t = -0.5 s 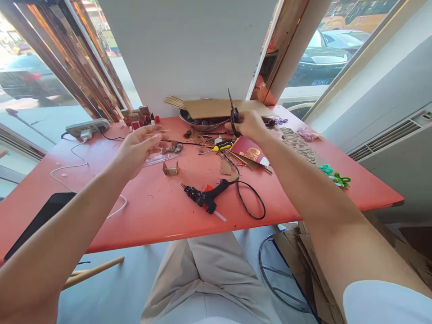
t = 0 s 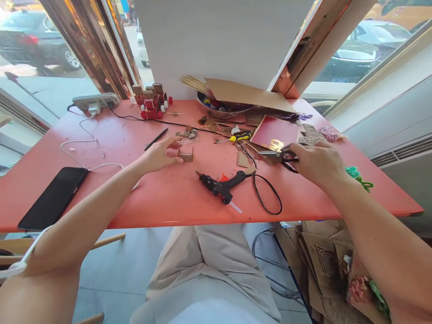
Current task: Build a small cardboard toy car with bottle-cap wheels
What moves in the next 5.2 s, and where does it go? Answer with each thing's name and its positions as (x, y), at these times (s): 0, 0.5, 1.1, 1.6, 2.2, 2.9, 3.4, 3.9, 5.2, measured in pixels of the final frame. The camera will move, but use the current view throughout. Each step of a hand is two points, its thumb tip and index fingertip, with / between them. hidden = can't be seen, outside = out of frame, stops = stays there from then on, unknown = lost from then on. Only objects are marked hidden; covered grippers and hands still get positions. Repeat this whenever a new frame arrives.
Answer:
small rectangular cardboard panel: (279, 114) (283, 69) (189, 100) (198, 106) (202, 108) (212, 121) (214, 127) (216, 128) (213, 131)
black scissors: hidden (359, 106) (244, 110) (236, 125) (250, 112) (246, 115) (246, 121) (250, 121) (254, 140)
left hand: (183, 160)/(184, 142) (185, 158)/(181, 143) (165, 123)/(159, 129) (169, 132)/(160, 141) (177, 136)/(168, 145) (180, 143)/(181, 151) (186, 165)/(187, 144) (184, 162)/(186, 148) (184, 164)/(191, 149)

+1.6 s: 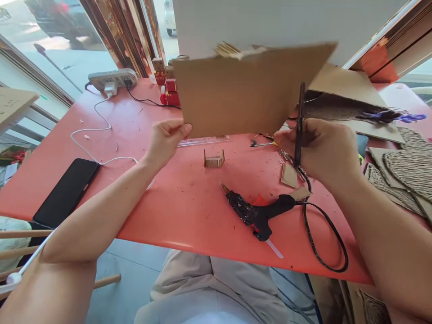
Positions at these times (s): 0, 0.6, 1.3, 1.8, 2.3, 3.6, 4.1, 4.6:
small rectangular cardboard panel: (243, 93) (248, 96) (258, 119) (261, 127) (261, 129) (257, 134) (270, 125) (242, 135)
black scissors: (300, 128) (335, 107) (327, 114) (324, 124) (327, 122) (331, 157) (331, 157) hidden
black pen: (176, 133) (176, 133) (176, 133) (176, 133) (176, 133) (176, 133) (173, 141) (293, 37)
left hand: (190, 125)/(178, 137) (200, 131)/(188, 142) (203, 141)/(203, 149) (208, 169)/(212, 141) (205, 165)/(209, 146) (205, 167)/(216, 148) (211, 162)/(209, 138) (205, 164)/(214, 149)
right hand: (274, 144)/(287, 145) (279, 131)/(304, 130) (269, 138)/(296, 131) (278, 147)/(296, 141) (278, 149)/(289, 143) unknown

